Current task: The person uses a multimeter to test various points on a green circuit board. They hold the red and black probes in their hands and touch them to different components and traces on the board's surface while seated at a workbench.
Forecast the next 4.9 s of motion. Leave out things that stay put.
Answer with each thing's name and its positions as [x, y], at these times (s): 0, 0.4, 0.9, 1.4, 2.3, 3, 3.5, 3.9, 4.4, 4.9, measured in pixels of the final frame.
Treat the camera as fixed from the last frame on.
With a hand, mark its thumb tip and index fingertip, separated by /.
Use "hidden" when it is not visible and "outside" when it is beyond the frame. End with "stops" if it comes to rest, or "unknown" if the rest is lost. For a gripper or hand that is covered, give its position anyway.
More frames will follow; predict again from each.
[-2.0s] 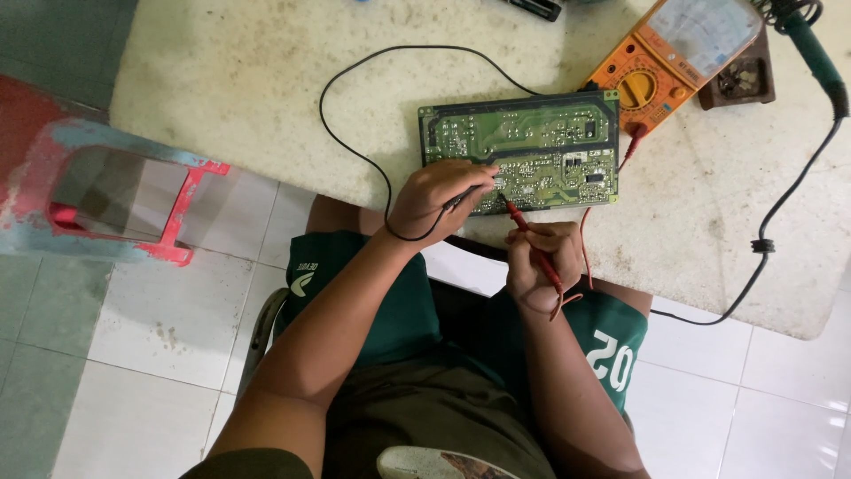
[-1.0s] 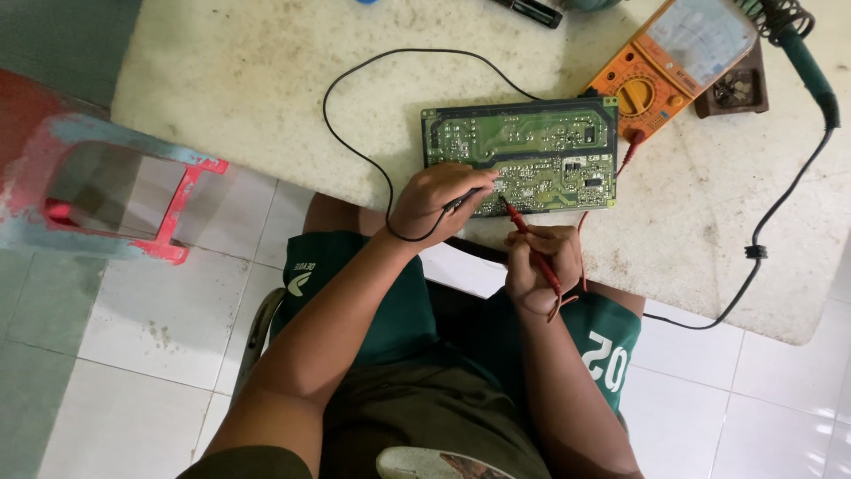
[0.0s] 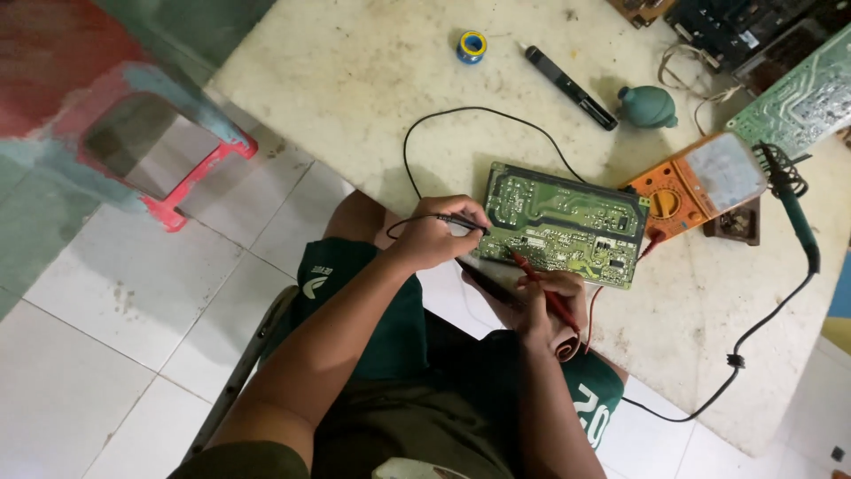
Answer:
right hand: [529, 259]/[537, 267] [526, 279]/[544, 282] [531, 280]/[543, 285] [541, 282]/[547, 288] [531, 285]/[541, 292] [531, 285]/[538, 293] [531, 286]/[539, 295] [532, 284]/[539, 294] [550, 289]/[538, 284] [546, 282]/[547, 288]

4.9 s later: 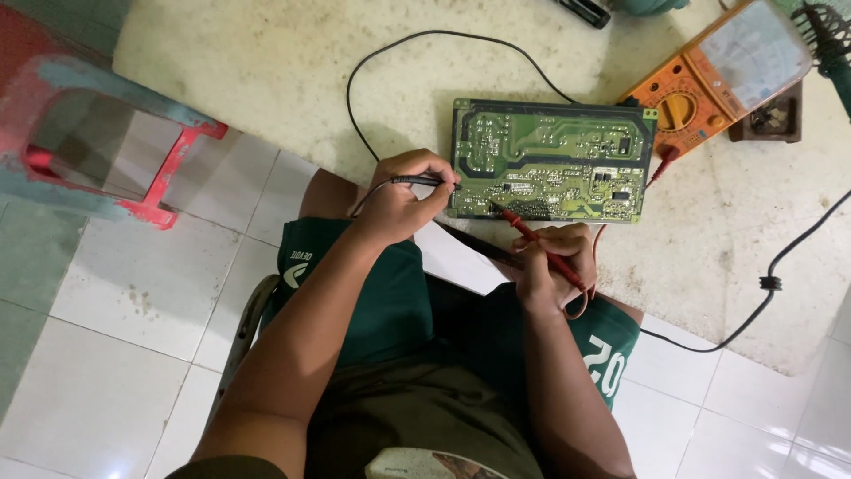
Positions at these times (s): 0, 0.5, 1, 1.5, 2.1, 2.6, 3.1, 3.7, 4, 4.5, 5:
black multimeter probe: [423, 180] [421, 181] [416, 170] [421, 180] [422, 182] [421, 183] [422, 184] [432, 192] [434, 192] [435, 198] [431, 188]
left hand: [448, 180]/[454, 181] [447, 183]/[453, 181] [450, 183]/[451, 174] [447, 192]/[454, 183] [449, 194]/[456, 185] [450, 194]/[455, 185] [450, 192]/[454, 187] [469, 197]/[461, 195] [468, 200]/[462, 196] [469, 196]/[466, 200] [468, 191]/[462, 191]
right hand: [537, 236]/[538, 242] [531, 238]/[541, 251] [534, 246]/[513, 243] [534, 240]/[539, 243] [537, 235]/[527, 234] [532, 233]/[542, 237] [527, 234]/[534, 239] [525, 231]/[534, 241] [527, 234]/[535, 241] [531, 237]/[541, 250] [536, 240]/[547, 254]

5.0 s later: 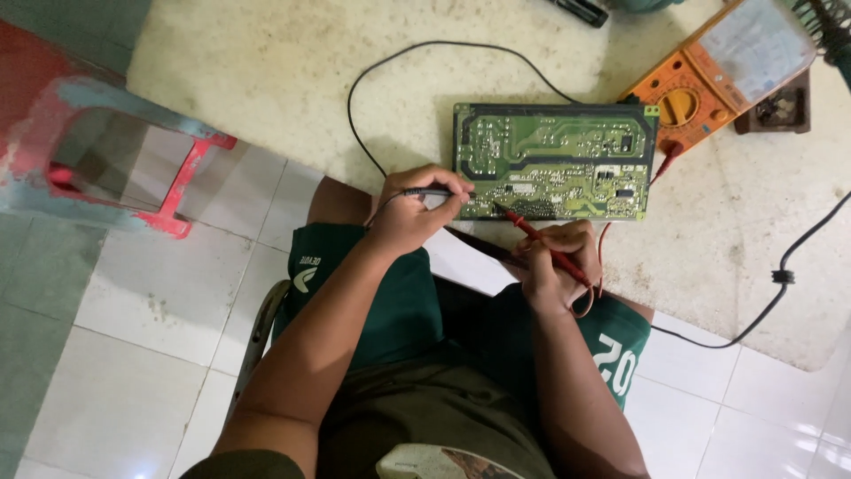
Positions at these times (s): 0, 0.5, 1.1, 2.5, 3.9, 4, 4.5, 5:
black multimeter probe: [433, 192] [435, 196] [437, 196] [434, 174] [444, 181] stops
right hand: [540, 239]/[551, 253] [539, 240]/[550, 250] [537, 238]/[548, 250] [538, 239]/[548, 249] [533, 240]/[521, 241] [539, 235]/[549, 246] [556, 261]/[559, 268] [549, 243]/[560, 257]

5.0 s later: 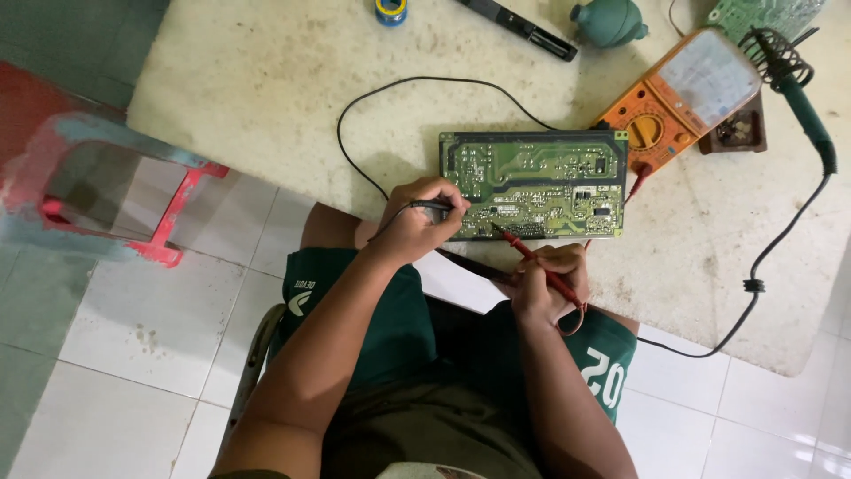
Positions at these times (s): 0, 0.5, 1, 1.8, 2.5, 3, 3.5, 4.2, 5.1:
red multimeter probe: [540, 265] [542, 270] [562, 261] [558, 269] [558, 267] [560, 269] [558, 269] [557, 268] [560, 259]
black multimeter probe: [437, 205] [464, 207] [464, 212] [473, 241] [475, 232] [477, 225] stops
left hand: [457, 210]/[460, 209] [488, 208]/[488, 216] [494, 205]/[492, 209] [505, 228]/[504, 232] [504, 223]/[500, 221] [504, 215]/[502, 212] stops
right hand: [537, 257]/[547, 270] [542, 261]/[548, 268] [558, 251]/[563, 252] [548, 255]/[554, 268] [550, 252]/[556, 263] [552, 253]/[558, 263] [550, 255]/[556, 266] [547, 255]/[554, 265] [550, 252]/[553, 253]

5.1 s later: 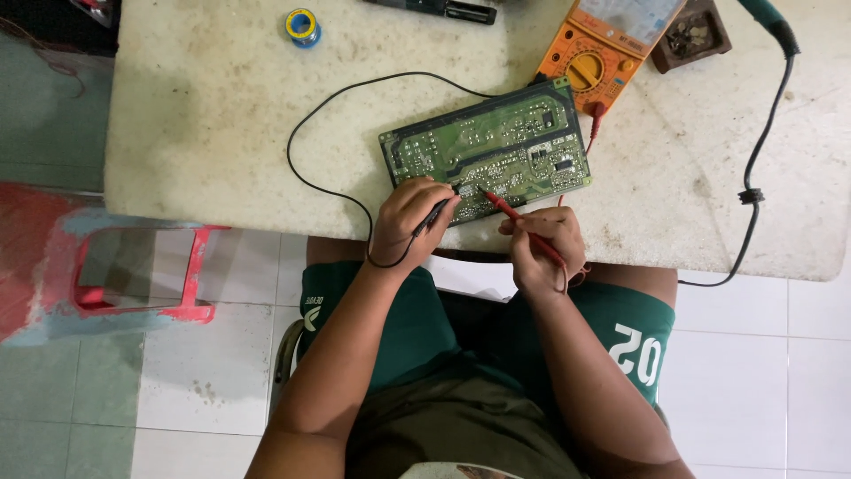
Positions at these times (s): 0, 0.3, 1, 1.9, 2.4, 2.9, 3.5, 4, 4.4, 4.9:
left hand: [456, 198]/[456, 195] [457, 197]/[456, 196] [463, 198]/[463, 192] [463, 200]/[465, 191] [462, 199]/[463, 190] [462, 198]/[464, 192] [465, 209]/[467, 210] stops

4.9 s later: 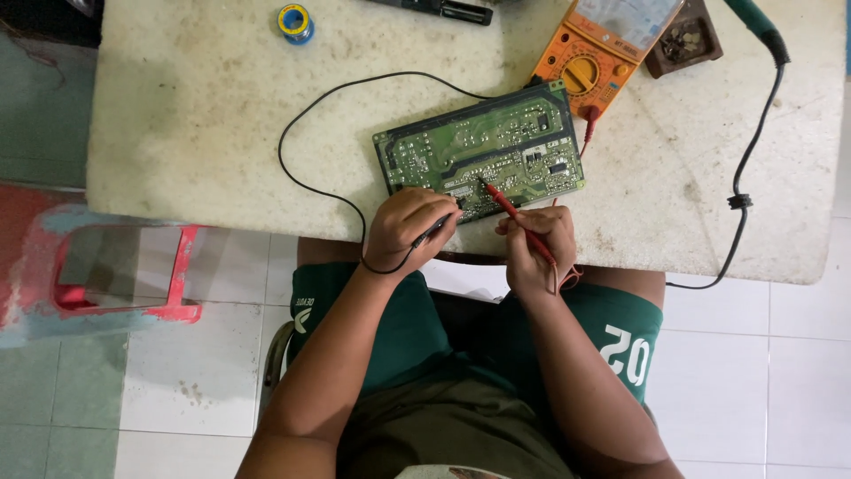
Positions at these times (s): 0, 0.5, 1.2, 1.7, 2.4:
red multimeter probe: [521, 224] [607, 226] [594, 219] stops
black multimeter probe: [433, 229] [430, 227] [432, 224] [432, 222] [434, 194]
left hand: [459, 209]/[458, 212] [452, 208]/[456, 210] [455, 209]/[458, 208] [453, 207]/[457, 208] [460, 181]/[460, 179]
right hand: [518, 220]/[518, 221] [597, 222]/[610, 233] [588, 213]/[596, 224] stops

